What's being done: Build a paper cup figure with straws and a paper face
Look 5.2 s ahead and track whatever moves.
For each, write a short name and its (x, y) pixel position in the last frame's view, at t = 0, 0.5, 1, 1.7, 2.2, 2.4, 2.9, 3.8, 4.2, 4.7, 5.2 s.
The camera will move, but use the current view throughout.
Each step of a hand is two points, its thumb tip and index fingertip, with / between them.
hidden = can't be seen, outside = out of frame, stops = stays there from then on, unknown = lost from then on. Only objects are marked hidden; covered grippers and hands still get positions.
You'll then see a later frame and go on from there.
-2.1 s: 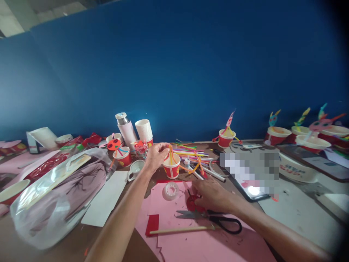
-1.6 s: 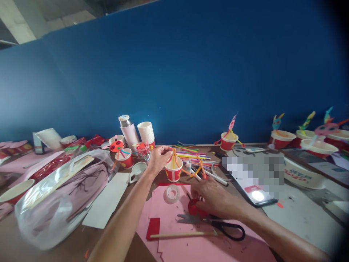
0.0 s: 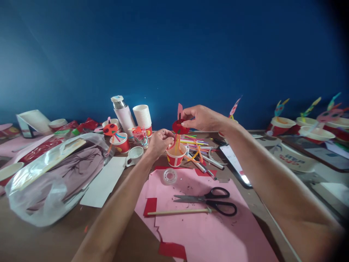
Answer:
red paper face with pink ears: (180, 127) (177, 132) (176, 134) (177, 133) (177, 134) (177, 134) (179, 133) stops
left hand: (173, 139)/(173, 137) (173, 139)/(172, 136) (173, 139)/(173, 137) (177, 140)/(174, 137) (179, 138)/(175, 138) (179, 138)/(175, 139) (179, 139)/(175, 138) (180, 138)/(176, 138) (179, 137)/(177, 139) (178, 138)/(175, 137) (175, 137)/(177, 135)
right hand: (184, 124)/(182, 126) (183, 128)/(179, 130) (182, 129)/(179, 131) (182, 129)/(179, 130) (181, 129)/(178, 130) (180, 130)/(177, 129) (189, 135)/(182, 135) (185, 137)/(183, 138) (186, 136)/(185, 139) stops

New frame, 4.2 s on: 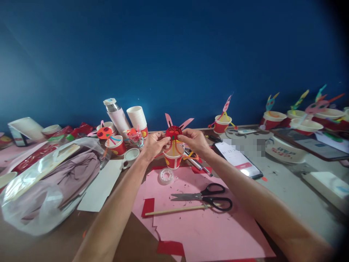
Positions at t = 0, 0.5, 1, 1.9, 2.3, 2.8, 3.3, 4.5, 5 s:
red paper cup with straws: (173, 158) (174, 158) (173, 158) (172, 157) (172, 157) (176, 160) (177, 161) (180, 166) (182, 168)

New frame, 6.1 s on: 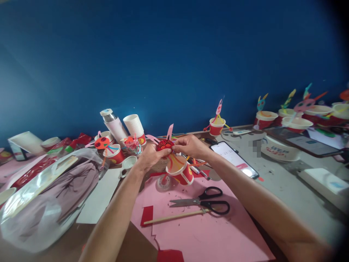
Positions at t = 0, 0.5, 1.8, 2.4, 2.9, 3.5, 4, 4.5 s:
right hand: (174, 147)/(176, 153) (176, 139)/(172, 141) (174, 149)/(174, 152) (175, 149)/(176, 151) (175, 148)/(174, 149) (173, 149)/(172, 150) stops

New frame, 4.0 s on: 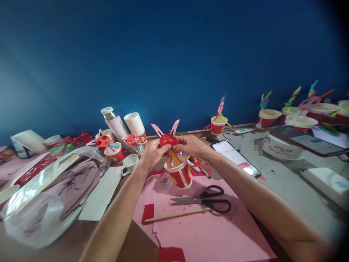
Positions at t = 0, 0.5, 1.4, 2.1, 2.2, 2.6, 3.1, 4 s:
red paper cup with straws: (179, 173) (180, 173) (182, 173) (184, 171) (184, 171) (184, 171) (184, 168) (185, 166)
right hand: (175, 148)/(174, 149) (175, 149)/(172, 150) (175, 149)/(173, 151) (177, 146)/(175, 148) (177, 146)/(174, 148) (177, 146)/(174, 148) (174, 143)/(177, 138) (177, 145)/(177, 147)

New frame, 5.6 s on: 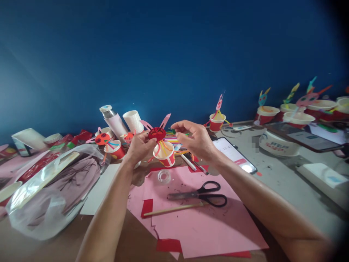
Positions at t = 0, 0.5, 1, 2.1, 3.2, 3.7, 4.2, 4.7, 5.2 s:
red paper cup with straws: (165, 154) (155, 151) (157, 155) (157, 155) (151, 157) (148, 157) stops
red paper face with pink ears: (156, 134) (144, 131) (150, 135) (150, 137) (144, 136) (138, 138) stops
small green paper piece: (174, 130) (171, 129) (172, 129) (172, 132) (169, 134) (166, 139) hidden hidden hidden
left hand: (158, 140)/(159, 137) (145, 136)/(146, 134) (151, 140)/(151, 140) (151, 142)/(151, 142) (145, 143)/(145, 142) (137, 155)/(138, 152) (151, 174)/(153, 177) (146, 173)/(148, 173) (147, 173)/(146, 171)
right hand: (180, 134)/(172, 130) (180, 134)/(172, 132) (180, 133)/(172, 132) (179, 135)/(172, 136) (177, 137)/(170, 138) (173, 141)/(167, 142) (155, 170)/(151, 173) (154, 172)/(150, 174) (160, 157)/(151, 154)

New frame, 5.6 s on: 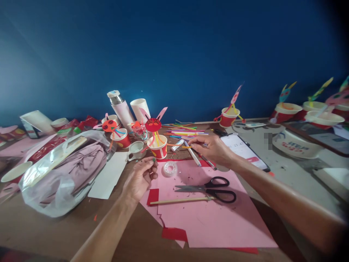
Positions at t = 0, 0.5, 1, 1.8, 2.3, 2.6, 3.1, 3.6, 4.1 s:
white and blue glue stick: (178, 146) (178, 146) (175, 147) (183, 147) (170, 163) (169, 169) (167, 174) (159, 176) (171, 155)
left hand: (155, 162)/(154, 160) (149, 159)/(148, 156) (145, 157)/(144, 155) (150, 158)/(148, 155) (164, 160)/(163, 159) (160, 158)/(160, 158) (156, 156)/(157, 157) (147, 160)/(145, 158) (156, 159)/(156, 158)
right hand: (194, 144)/(188, 144) (193, 140)/(198, 149) (181, 148)/(178, 148) (184, 150)/(181, 147) (174, 164)/(173, 158) (172, 173)/(169, 165) (173, 180)/(174, 181) (170, 174)/(174, 193) (174, 162)/(175, 166)

